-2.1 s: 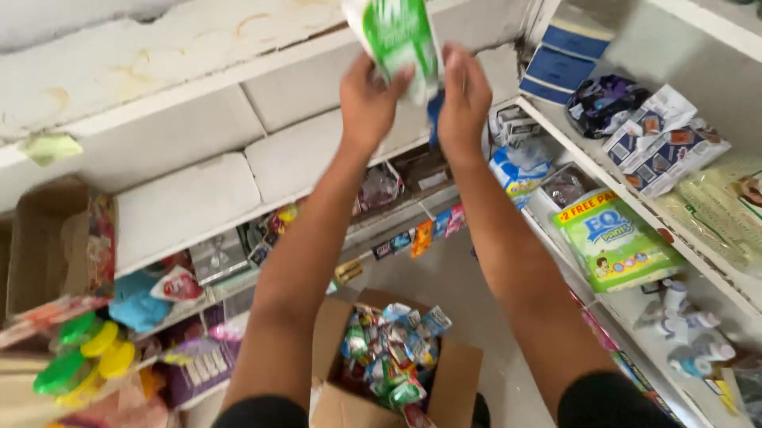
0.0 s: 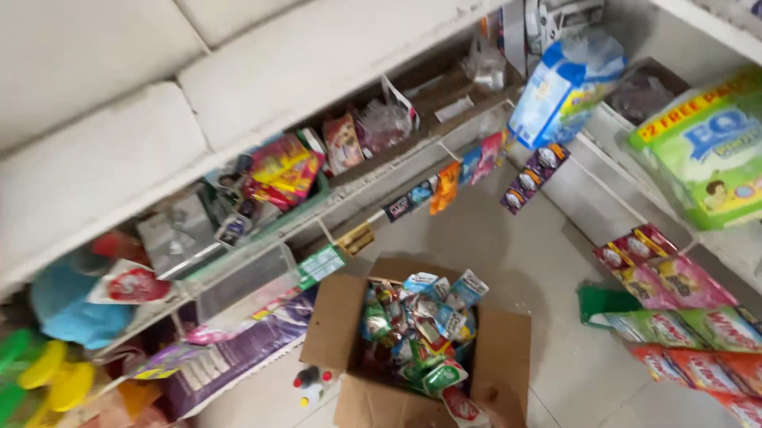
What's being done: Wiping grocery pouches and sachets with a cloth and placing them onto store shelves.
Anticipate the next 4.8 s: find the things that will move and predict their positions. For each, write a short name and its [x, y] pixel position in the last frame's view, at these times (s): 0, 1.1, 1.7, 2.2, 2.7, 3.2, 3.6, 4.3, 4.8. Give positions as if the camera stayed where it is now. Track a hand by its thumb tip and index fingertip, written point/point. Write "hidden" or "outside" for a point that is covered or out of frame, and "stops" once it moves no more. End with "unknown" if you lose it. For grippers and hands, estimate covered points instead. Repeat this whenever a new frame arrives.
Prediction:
blue and grey wiping cloth: hidden [461, 417] [457, 416] [451, 418] [452, 426] [452, 424] [453, 427] stops
right hand: [481, 391]/[482, 389] [459, 425]/[449, 416] [460, 423]/[448, 411] [450, 427]/[444, 417] outside/[442, 424] outside/[441, 421] outside/[440, 424] stops

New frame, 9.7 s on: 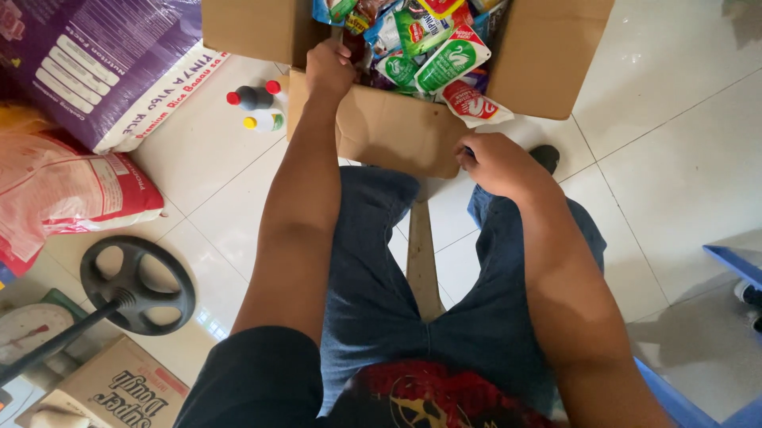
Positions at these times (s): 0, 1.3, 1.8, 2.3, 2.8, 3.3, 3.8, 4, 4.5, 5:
blue and grey wiping cloth: [467, 153] [462, 156] [463, 159] [464, 159] [464, 168] [467, 166] [458, 168] stops
left hand: [344, 71]/[348, 61] [400, 107]/[401, 70] [411, 112]/[418, 80] [375, 71]/[367, 51] [425, 59]/[416, 23] [358, 55]/[355, 41] [352, 64]/[350, 43] [350, 79]/[332, 64] [351, 83]/[326, 62] [319, 52]/[317, 51]
right hand: [463, 161]/[461, 157] [461, 164]/[460, 161] [462, 166]/[460, 163] [462, 166]/[460, 163] [463, 170]/[460, 166] [465, 172]/[460, 165] [458, 174]/[454, 166] stops

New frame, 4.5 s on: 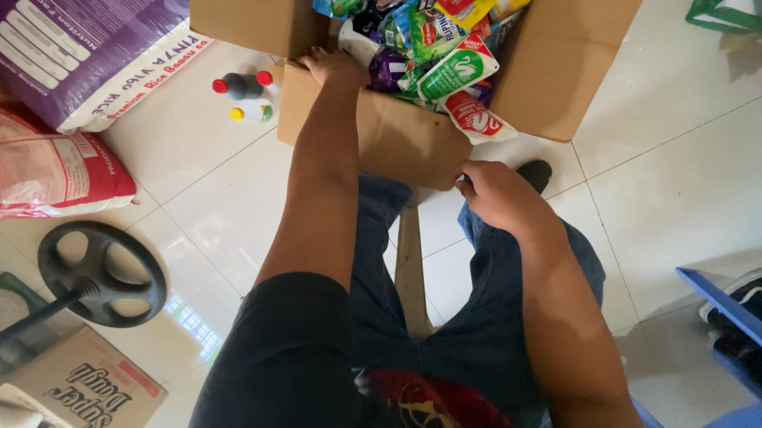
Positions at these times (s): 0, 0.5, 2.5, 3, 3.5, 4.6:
left hand: [359, 80]/[335, 55] [328, 45]/[325, 43] unknown
right hand: [463, 187]/[458, 181] [465, 190]/[462, 183] [467, 182]/[463, 178] [466, 186]/[465, 188] [461, 193]/[456, 183] outside

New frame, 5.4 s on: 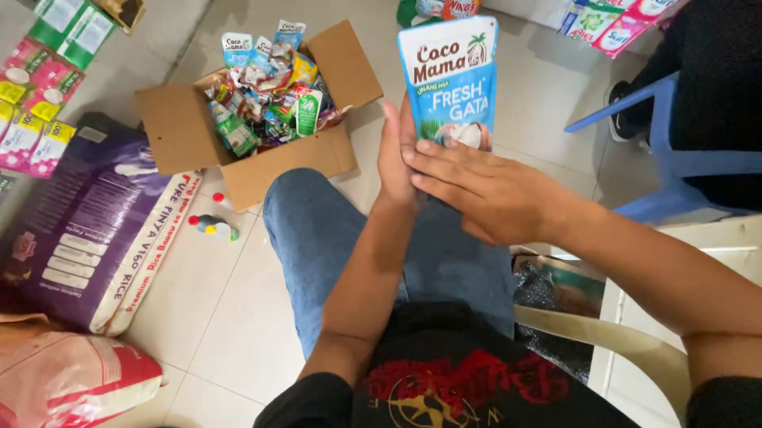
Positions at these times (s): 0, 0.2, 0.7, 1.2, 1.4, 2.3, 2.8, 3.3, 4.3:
blue and grey wiping cloth: hidden [470, 118] [456, 154] [472, 156] [531, 100] [474, 113] [499, 112] [516, 110] [559, 102]
blue Coco Mama coconut milk pouch: [452, 95] [473, 138] [491, 132] [492, 143] [484, 146] [463, 134] [463, 131] [471, 146] [487, 127]
left hand: [391, 104]/[438, 73] [435, 130]/[460, 95] [452, 141]/[476, 131] [442, 164]/[472, 146] [443, 154]/[463, 105] [430, 149]/[450, 99] [434, 152]/[448, 95] [476, 183]/[458, 117] [471, 180]/[466, 124]
right hand: [468, 207]/[421, 169] [496, 110]/[484, 97] [449, 182]/[457, 166] [477, 161]/[474, 155] [511, 128]/[526, 122] [490, 158]/[485, 122] [495, 147]/[518, 122] [508, 125]/[521, 130] [566, 94]/[541, 86]

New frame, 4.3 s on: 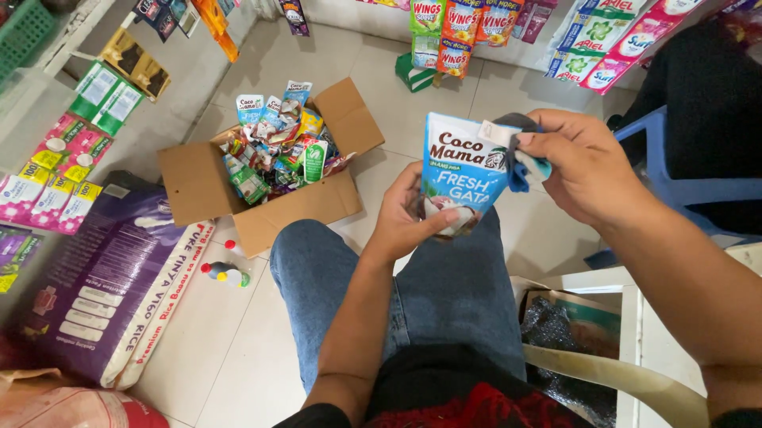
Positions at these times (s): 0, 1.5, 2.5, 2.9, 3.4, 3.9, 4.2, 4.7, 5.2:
blue and grey wiping cloth: [522, 149] [456, 169] [440, 208] [439, 211] [437, 208] [433, 210] [436, 211] [461, 187] [425, 198]
blue Coco Mama coconut milk pouch: [463, 174] [444, 164] [414, 154] [416, 157] [415, 153] [415, 154] [421, 155] [488, 185] [459, 170]
left hand: [455, 221]/[446, 171] [425, 197]/[446, 170] [399, 185]/[435, 147] [399, 188]/[438, 150] [395, 196]/[438, 153] [395, 198]/[437, 153] [404, 196]/[445, 153] [445, 203]/[489, 190] [417, 189]/[452, 166]
right hand: [525, 142]/[504, 136] [471, 198]/[466, 167] [453, 221]/[472, 220] [451, 219]/[473, 224] [445, 225]/[471, 224] [448, 212]/[471, 228] [449, 216]/[471, 228] [463, 195]/[471, 165] [466, 229]/[444, 200]

